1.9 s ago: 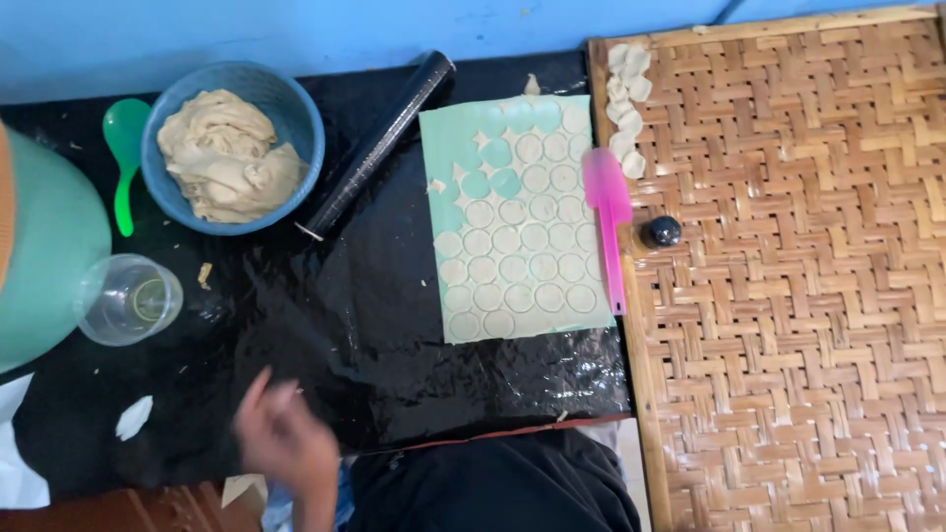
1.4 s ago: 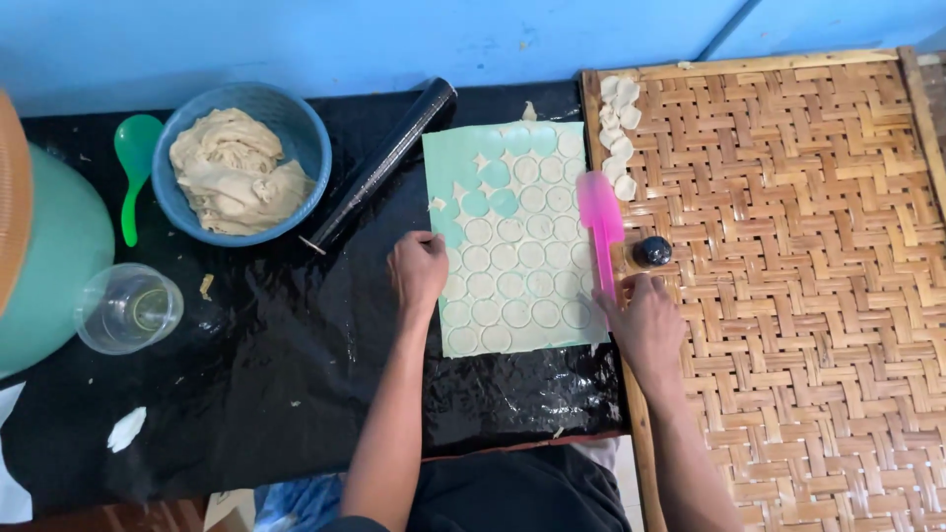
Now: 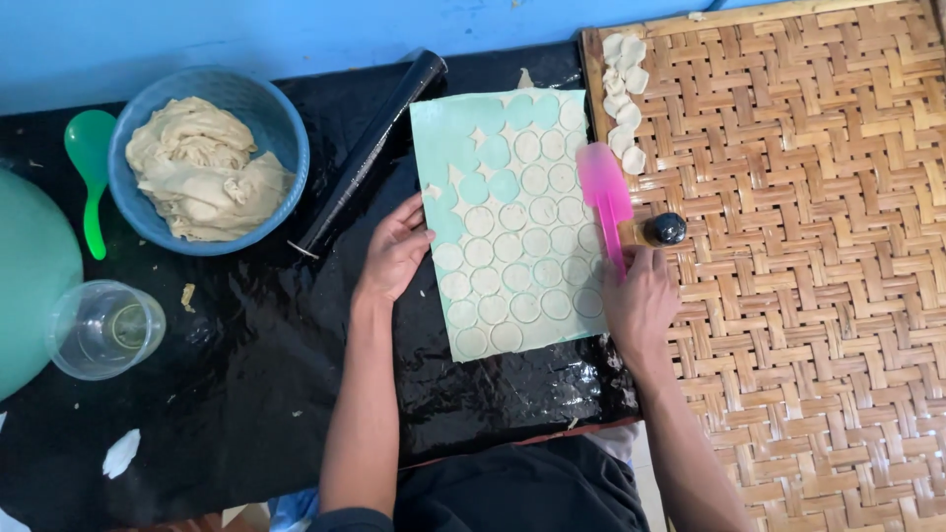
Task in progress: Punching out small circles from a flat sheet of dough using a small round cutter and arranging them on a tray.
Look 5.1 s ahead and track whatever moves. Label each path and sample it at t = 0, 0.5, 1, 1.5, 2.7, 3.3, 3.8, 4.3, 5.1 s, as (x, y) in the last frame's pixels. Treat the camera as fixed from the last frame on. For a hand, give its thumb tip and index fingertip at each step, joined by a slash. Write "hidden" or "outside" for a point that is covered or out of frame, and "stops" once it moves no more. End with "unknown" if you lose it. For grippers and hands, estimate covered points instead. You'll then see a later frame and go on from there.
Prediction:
pink spatula: (606, 197) (604, 198) (586, 209) (575, 196) (564, 188) (554, 187) (657, 150) (687, 81) (646, 112)
small dough circle: (528, 146) (528, 146) (528, 146) (528, 146) (528, 146) (517, 145) (639, 96) (657, 36) (648, 57)
right hand: (607, 262)/(627, 254) (609, 252)/(634, 253) (599, 271)/(618, 249) (593, 248)/(599, 220) (582, 239)/(585, 223) (582, 243)/(575, 227) (668, 217)/(662, 202) (697, 130)/(693, 127) (656, 170)/(667, 155)

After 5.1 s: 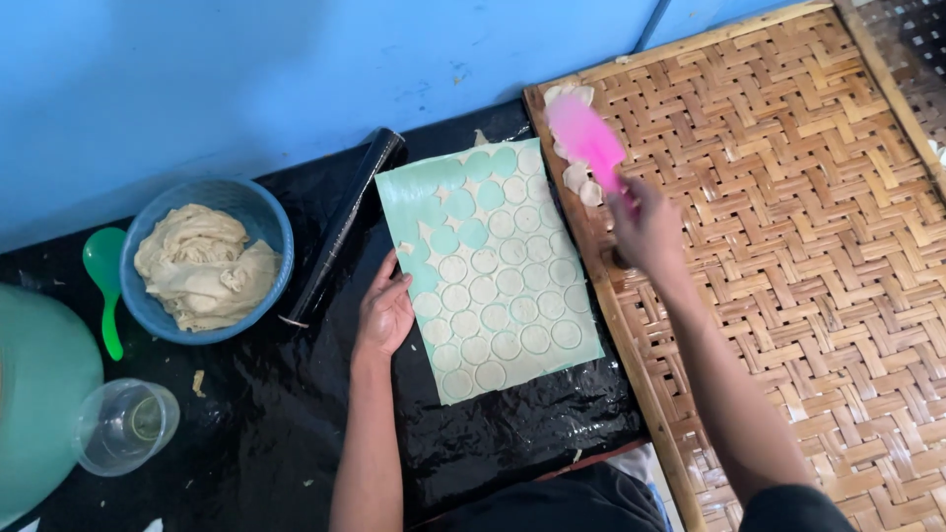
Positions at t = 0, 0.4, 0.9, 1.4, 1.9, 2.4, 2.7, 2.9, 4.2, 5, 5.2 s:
pink spatula: (593, 143) (559, 239) (550, 236) (549, 235) (552, 243) (546, 246) (554, 243) (556, 244) (588, 188) (620, 133) (627, 134)
small dough circle: (501, 223) (501, 223) (501, 223) (501, 223) (501, 223) (499, 224) (500, 226) (500, 226) (551, 152) (588, 105) (589, 104)
right hand: (614, 192)/(622, 176) (584, 283)/(587, 257) (581, 282)/(579, 257) (581, 279)/(579, 255) (581, 287)/(582, 264) (580, 290)/(579, 276) (583, 288)/(585, 272) (584, 288)/(585, 264) (621, 242)/(610, 228) (641, 168)/(635, 162) (641, 171)/(640, 162)

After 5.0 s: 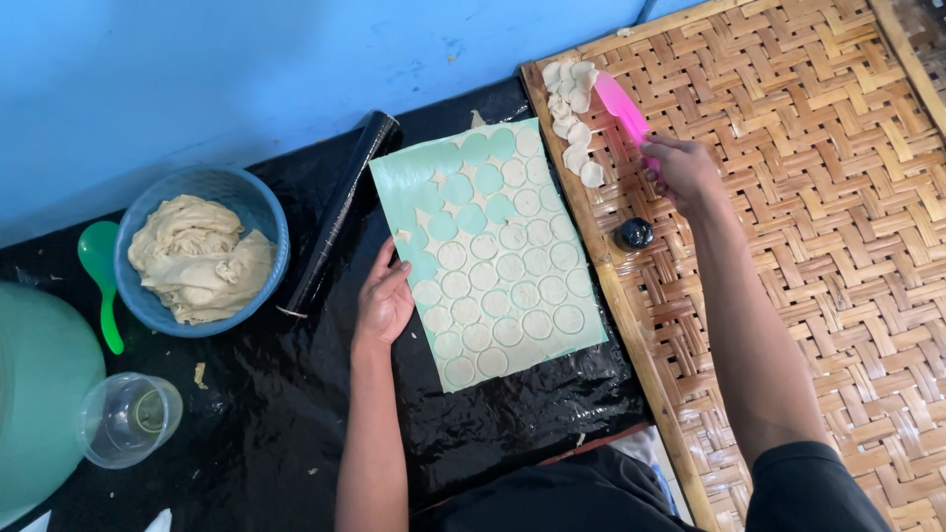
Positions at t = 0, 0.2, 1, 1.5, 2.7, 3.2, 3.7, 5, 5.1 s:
pink spatula: (624, 109) (630, 110) (576, 211) (575, 215) (635, 104) (631, 72) (646, 79) (559, 198) (556, 198)
small dough circle: (526, 202) (526, 202) (526, 202) (526, 202) (603, 66) (598, 40) (610, 62) stops
right hand: (645, 146)/(640, 139) (646, 149)/(645, 140) (600, 260)/(602, 231) (600, 262)/(600, 236) (653, 158)/(652, 144) (645, 113)/(645, 104) (656, 119)/(663, 102) (586, 247)/(586, 219) (583, 246)/(583, 221)

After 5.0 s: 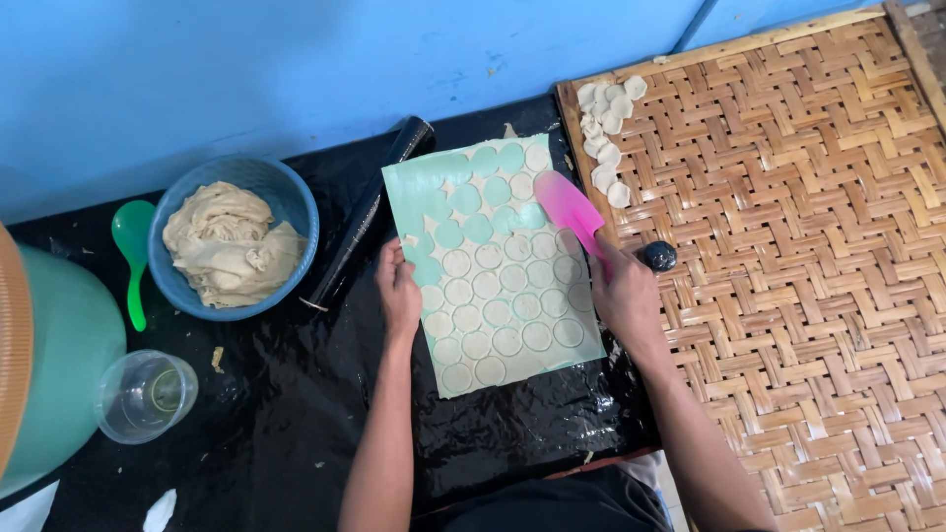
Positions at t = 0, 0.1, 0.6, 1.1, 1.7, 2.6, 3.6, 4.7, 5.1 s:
pink spatula: (573, 211) (571, 211) (566, 212) (563, 212) (561, 214) (654, 147) (686, 131) (587, 263) (584, 264)
small dough circle: (522, 186) (522, 186) (522, 186) (522, 186) (520, 186) (631, 109) stops
left hand: (408, 264)/(411, 239) (407, 264)/(410, 238) (408, 264)/(410, 239) (408, 263)/(410, 236) (408, 263)/(410, 237) (407, 264)/(408, 237) (403, 263)/(406, 237) (400, 261)/(394, 228) (400, 261)/(393, 229)
right hand: (596, 260)/(598, 233) (594, 259)/(595, 235) (589, 259)/(590, 235) (584, 259)/(588, 237) (581, 259)/(587, 240) (666, 201)/(669, 181) (688, 181)/(699, 160) (614, 309)/(615, 282) (610, 307)/(611, 282)

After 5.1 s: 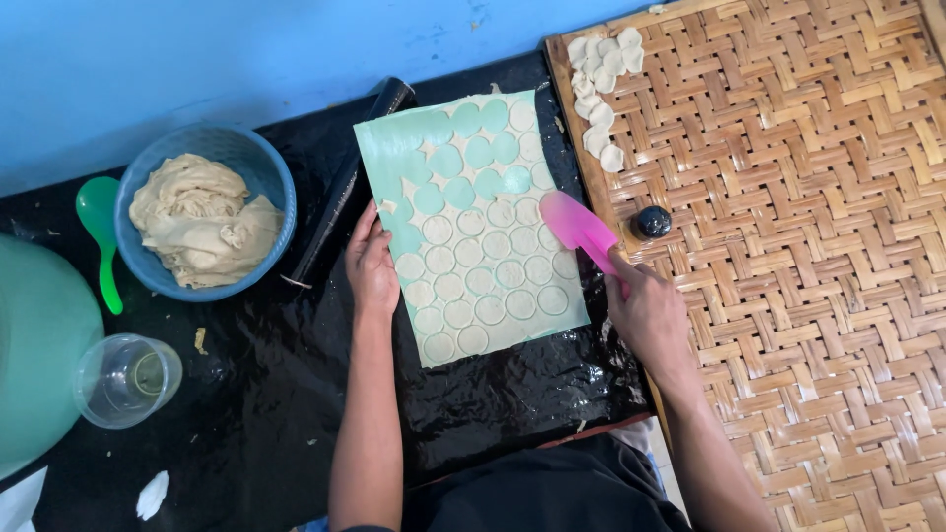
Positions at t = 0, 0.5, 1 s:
pink spatula: (582, 231) (580, 233) (561, 233)
right hand: (610, 276)/(611, 250) (606, 279)/(607, 253) (600, 284)/(599, 266)

